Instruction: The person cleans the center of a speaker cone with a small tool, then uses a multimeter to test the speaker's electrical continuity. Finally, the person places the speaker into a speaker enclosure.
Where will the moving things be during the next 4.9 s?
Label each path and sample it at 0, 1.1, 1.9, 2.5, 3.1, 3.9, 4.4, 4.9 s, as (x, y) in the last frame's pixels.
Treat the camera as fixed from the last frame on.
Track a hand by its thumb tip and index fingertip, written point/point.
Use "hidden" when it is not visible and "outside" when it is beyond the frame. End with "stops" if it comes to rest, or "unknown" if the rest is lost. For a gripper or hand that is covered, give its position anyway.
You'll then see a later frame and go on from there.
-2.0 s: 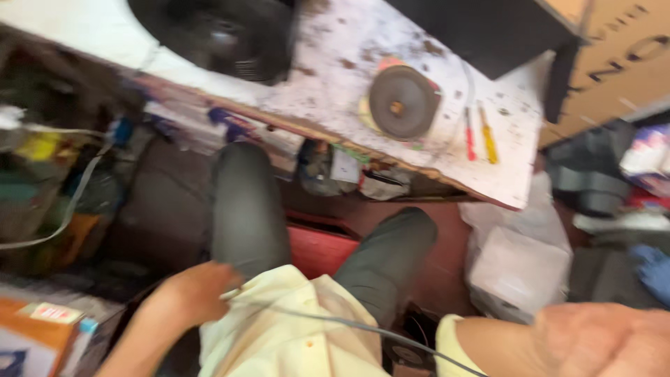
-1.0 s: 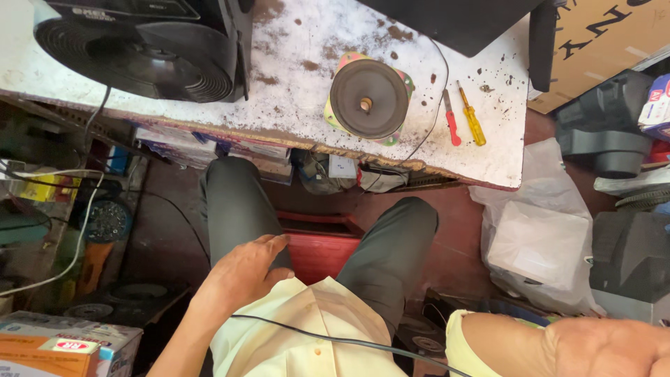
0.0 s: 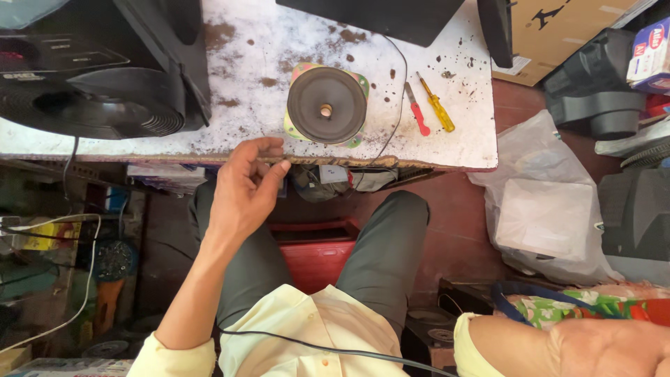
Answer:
small round speaker driver: (327, 105) (322, 101) (327, 108) (338, 97) (331, 76) (265, 60) stops
left hand: (284, 165)/(278, 145) (281, 65)/(286, 67) (287, 75)/(303, 69) (294, 76)/(303, 57) (287, 56)/(299, 48) (229, 339)/(243, 346) (140, 336)/(111, 334) (185, 321)/(165, 312)
right hand: outside/(653, 373) (658, 366)/(647, 358) (665, 360)/(658, 347) (663, 362)/(657, 346) outside/(666, 347) (426, 334)/(423, 287) outside outside

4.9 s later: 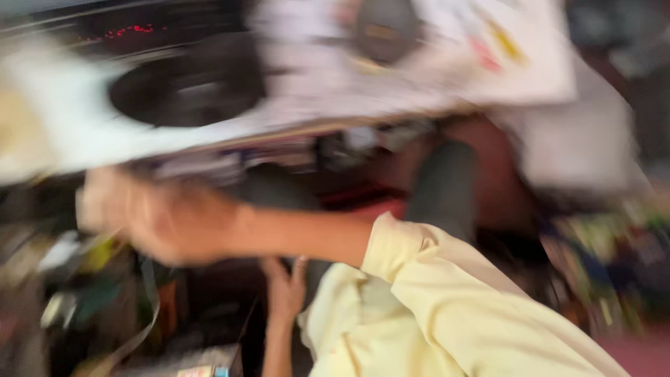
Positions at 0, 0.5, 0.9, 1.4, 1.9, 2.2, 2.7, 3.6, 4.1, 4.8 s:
yellow analog multimeter: hidden (630, 364) outside outside (653, 247) (649, 217) (602, 174) (600, 197) (654, 133) (660, 122)
red test probe with lead: hidden (588, 363) outside (612, 374) outside outside (641, 291) (618, 255) (665, 189) (656, 177)
black test probe with lead: hidden hidden hidden hidden (649, 281) outside (614, 305) hidden hidden hidden
red-handled blade tool: (481, 50) (481, 50) (481, 50) (481, 50) (481, 50) (481, 50) (481, 50) (567, 57) (648, 63) (648, 63)
yellow screwdriver: (505, 40) (505, 40) (505, 40) (505, 40) (505, 40) (505, 40) (505, 40) (590, 60) outside outside
left hand: (296, 260)/(278, 246) (323, 214)/(292, 191) (372, 217)/(365, 182) (498, 294)/(509, 263) (638, 277)/(618, 217) (624, 209)/(609, 175) (586, 138)/(576, 124) (591, 160)/(578, 152) (645, 95)/(616, 89) (598, 163)/(604, 116)
right hand: (153, 219)/(112, 204) (574, 281)/(578, 277) outside outside (567, 277)/(651, 254) (663, 268)/(653, 242) outside (622, 85)/(623, 73) (650, 188)/outside (649, 183)/(656, 183)

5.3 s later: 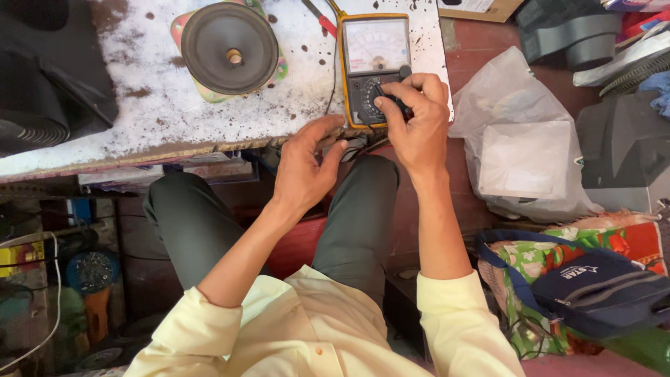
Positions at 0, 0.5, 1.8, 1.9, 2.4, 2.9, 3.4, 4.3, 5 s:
yellow analog multimeter: (377, 71) (380, 89) (387, 80) (378, 72) (379, 72) (377, 74) stops
red test probe with lead: hidden hidden hidden hidden hidden hidden hidden (427, 190) (303, 217)
black test probe with lead: hidden hidden hidden hidden hidden hidden hidden (401, 170) (281, 200)
left hand: (343, 145)/(342, 116) (353, 166)/(350, 130) (364, 164)/(356, 120) (357, 152)/(348, 110) (363, 136)/(349, 107) (358, 137)/(347, 107) (351, 156)/(342, 124) (389, 190)/(390, 151) (288, 205)/(270, 172)
right hand: (380, 101)/(386, 88) (383, 120)/(387, 110) (373, 109)/(391, 97) (383, 96)/(393, 84) (381, 83)/(389, 96) (378, 101)/(400, 88) (409, 117)/(425, 113) (429, 188)/(437, 188) (330, 244)/(322, 233)

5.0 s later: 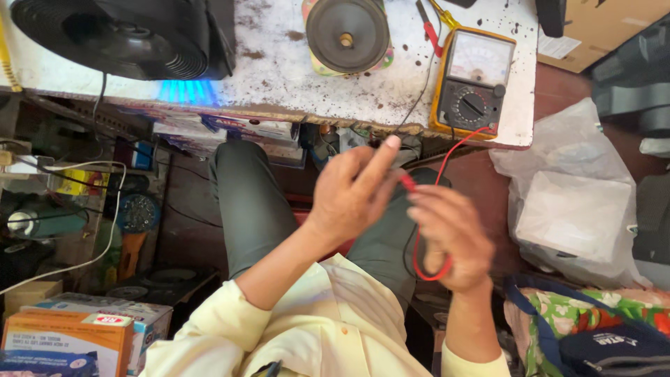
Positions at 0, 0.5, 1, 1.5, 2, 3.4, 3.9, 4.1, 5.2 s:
red test probe with lead: (410, 186) (410, 130) (391, 98) (382, 96) (380, 93) stops
black test probe with lead: (385, 170) (310, 107) (328, 96) stops
left hand: (386, 177)/(389, 140) (310, 109)/(316, 93) (340, 94)/(336, 87) (339, 91)/(336, 86) (340, 91)/(336, 87) (340, 91)/(334, 96) (341, 91)/(334, 97) (341, 92)/(334, 99) (342, 90)/(334, 92)
right hand: (430, 217)/(424, 205) (414, 137)/(409, 131) (391, 94)/(393, 85) (380, 98)/(384, 94) (377, 96)/(381, 95) (384, 96)/(388, 94) stops

